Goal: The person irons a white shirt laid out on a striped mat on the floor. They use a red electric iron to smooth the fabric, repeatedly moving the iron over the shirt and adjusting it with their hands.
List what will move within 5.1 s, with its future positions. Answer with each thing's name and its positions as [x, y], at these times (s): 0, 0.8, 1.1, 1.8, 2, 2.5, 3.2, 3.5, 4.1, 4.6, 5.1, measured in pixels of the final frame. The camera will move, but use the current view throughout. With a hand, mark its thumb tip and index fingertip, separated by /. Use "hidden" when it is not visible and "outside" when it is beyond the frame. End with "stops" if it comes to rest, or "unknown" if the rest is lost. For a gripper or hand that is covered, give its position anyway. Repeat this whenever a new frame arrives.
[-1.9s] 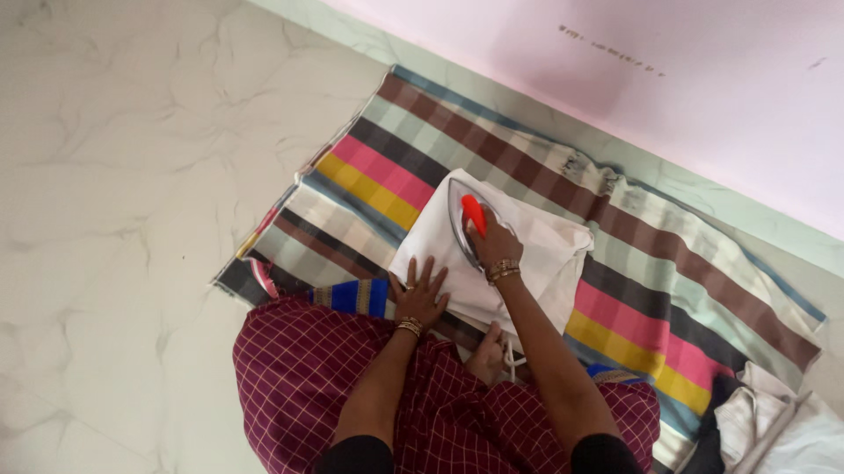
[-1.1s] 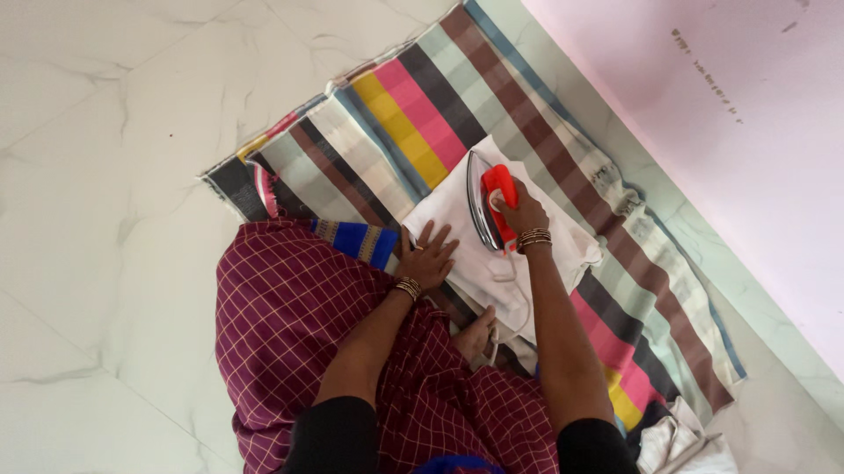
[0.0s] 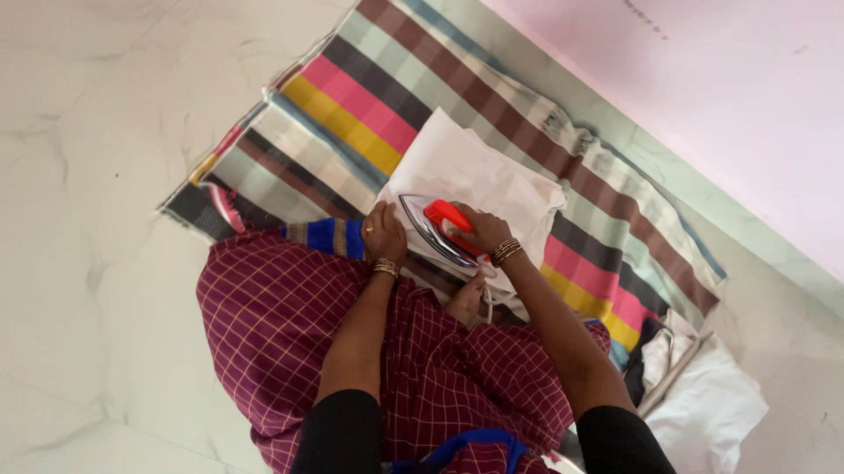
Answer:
red electric iron: [446, 230] [507, 228] [525, 202] [524, 231] [526, 251] [522, 248] [526, 257] [530, 256] [522, 260] [538, 250] [468, 180]
left hand: [399, 219]/[391, 201] [450, 217]/[447, 187] [445, 219]/[447, 192] [436, 228]/[434, 198] [425, 235]/[424, 202] [408, 242]/[411, 202] [332, 177]/[318, 172] [244, 188]/[198, 188] [207, 199]/[149, 195] [434, 232]/[442, 204] [436, 223]/[436, 216]
right hand: [451, 233]/[456, 204] [512, 222]/[533, 209] [529, 195]/[552, 185] [527, 224]/[550, 209] [529, 245]/[550, 226] [527, 238]/[547, 220] [532, 249]/[553, 230] [541, 245]/[559, 228] [532, 248]/[553, 233] [545, 248]/[569, 224] [473, 174]/[489, 146]

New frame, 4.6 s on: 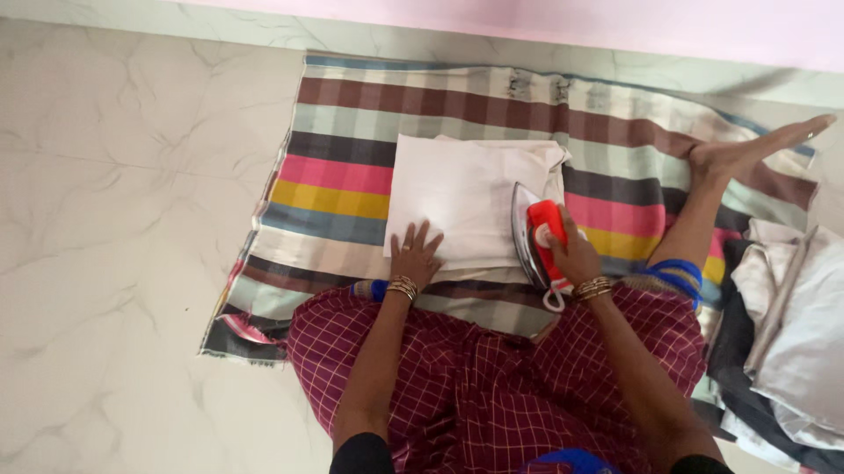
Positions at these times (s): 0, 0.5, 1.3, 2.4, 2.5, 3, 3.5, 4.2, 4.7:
red electric iron: [542, 238] [448, 201] [436, 179] [439, 259] [439, 258] [553, 258] [556, 250] [549, 205] [597, 246]
left hand: [442, 258]/[440, 230] [440, 249]/[438, 243] [427, 258]/[413, 253] [408, 231]/[404, 242] [410, 233]/[402, 242] [399, 246]/[385, 242] [460, 229]/[445, 201] [454, 233]/[441, 207] [409, 205]/[376, 201]
right hand: [548, 234]/[563, 201] [450, 194]/[455, 163] [433, 167]/[436, 136] [434, 262]/[433, 230] [435, 262]/[436, 231] [557, 246]/[572, 217] [562, 245]/[580, 223] [552, 203]/[565, 177] [598, 246]/[623, 226]

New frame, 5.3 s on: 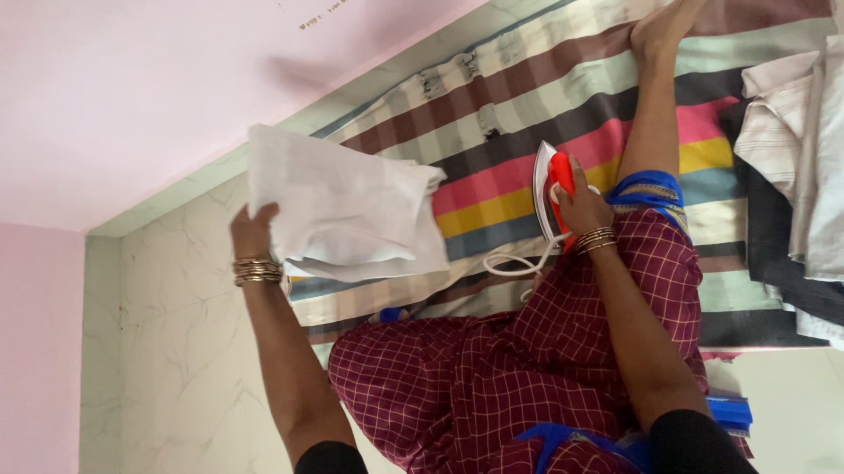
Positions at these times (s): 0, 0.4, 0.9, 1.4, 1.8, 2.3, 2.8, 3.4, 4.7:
red electric iron: [558, 195] [552, 192] [548, 189] [487, 194] [494, 175] [507, 174] [462, 184] [426, 249] [486, 184]
folded white shirt: [350, 208] [348, 195] [430, 197] [439, 202] stops
left hand: [274, 207]/[272, 200] [420, 176]/[395, 152] [449, 235]/[435, 216] [453, 222]/[431, 199] [457, 223]/[434, 203] [439, 235]/[418, 219] [436, 244]/[418, 227] [404, 258]/[384, 253] [404, 260]/[385, 250]
right hand: [559, 190]/[576, 155] [552, 187]/[569, 153] [550, 178]/[571, 145] [484, 184]/[490, 151] [490, 161]/[491, 128] [501, 161]/[499, 128] [458, 175]/[448, 144] [428, 250]/[411, 229] [483, 177]/[481, 142]

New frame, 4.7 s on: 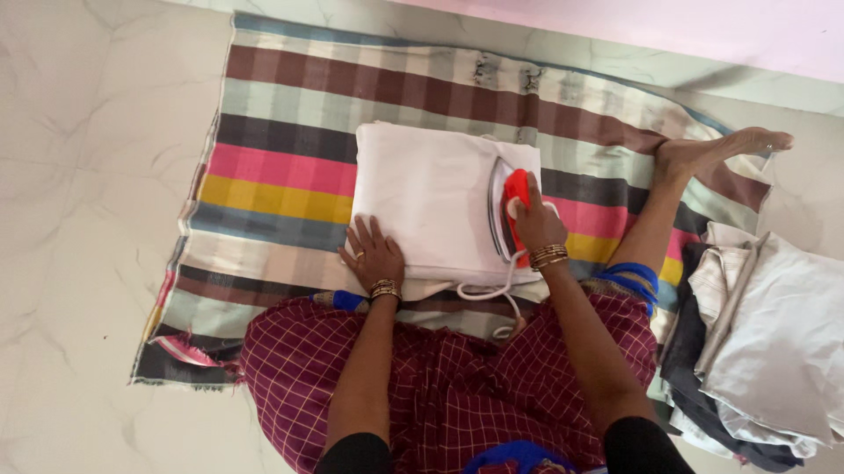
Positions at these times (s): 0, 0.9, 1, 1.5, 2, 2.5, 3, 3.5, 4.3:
red electric iron: [513, 211] [518, 246] [515, 252] [486, 265] [455, 266] [427, 266] [398, 259] [391, 243] [396, 210]
left hand: [385, 238]/[368, 216] [371, 254]/[359, 230] [371, 257]/[361, 234] [366, 255]/[362, 240] [367, 247]/[358, 253] [360, 246]/[352, 247] [356, 249]/[348, 248] stops
right hand: [516, 203]/[532, 171] [527, 256]/[527, 219] [524, 260]/[518, 225] [494, 271]/[480, 241] [466, 273]/[451, 241] [437, 272]/[424, 239] [407, 263]/[392, 231] [396, 244]/[383, 211] [392, 204]/[401, 171]

